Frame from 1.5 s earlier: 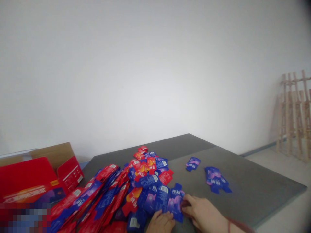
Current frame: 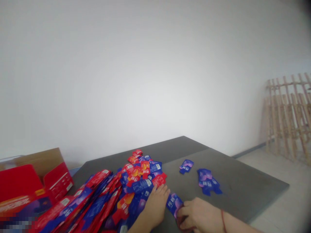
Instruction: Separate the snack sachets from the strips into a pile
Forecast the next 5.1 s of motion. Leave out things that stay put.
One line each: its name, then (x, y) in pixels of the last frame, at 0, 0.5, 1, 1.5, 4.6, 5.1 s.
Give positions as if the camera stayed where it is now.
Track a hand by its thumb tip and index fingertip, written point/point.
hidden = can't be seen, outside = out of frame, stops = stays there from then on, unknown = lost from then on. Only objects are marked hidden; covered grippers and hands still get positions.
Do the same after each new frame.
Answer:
brown cloth: (182, 222) (206, 231) (222, 228) (218, 228) (213, 228) (187, 217)
blue and purple sachet: (174, 205) (181, 221) (186, 214) (186, 212) (185, 213) (176, 220)
left hand: (162, 209)/(170, 195) (170, 225)/(170, 221) (159, 232)/(167, 211) outside/(165, 205) unknown
right hand: (186, 232)/outside (185, 213)/(179, 217) outside (168, 228)/(171, 229) (169, 223)/(169, 224) (189, 221)/(188, 227)

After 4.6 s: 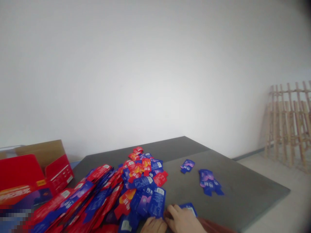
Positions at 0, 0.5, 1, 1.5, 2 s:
brown cloth: (214, 227) (188, 215) (214, 227) (206, 228) (191, 218)
blue and purple sachet: (186, 211) (177, 217) (182, 213) (179, 217) (177, 220)
right hand: (169, 220)/(169, 221) (190, 219)/(189, 224) (171, 216)/(171, 220) (191, 206)/(187, 210) (189, 229)/(190, 228)

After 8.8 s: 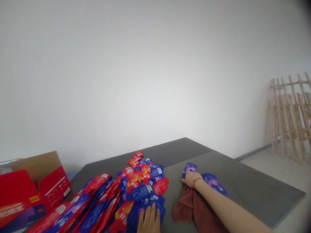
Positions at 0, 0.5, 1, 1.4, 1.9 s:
brown cloth: hidden (214, 226) (207, 227) (203, 229) outside
blue and purple sachet: hidden (182, 190) (175, 195) (176, 214) (175, 214)

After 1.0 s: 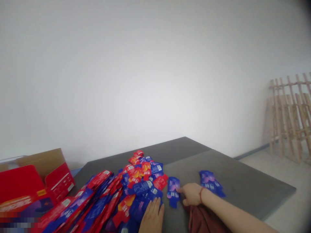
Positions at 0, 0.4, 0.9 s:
brown cloth: (203, 220) (199, 221) (184, 229)
blue and purple sachet: (173, 191) (174, 208) (174, 208)
left hand: (155, 215)/(163, 205) (169, 218)/(175, 214) (165, 225)/(172, 204)
right hand: (185, 204)/(177, 194) (182, 201)/(179, 200) outside

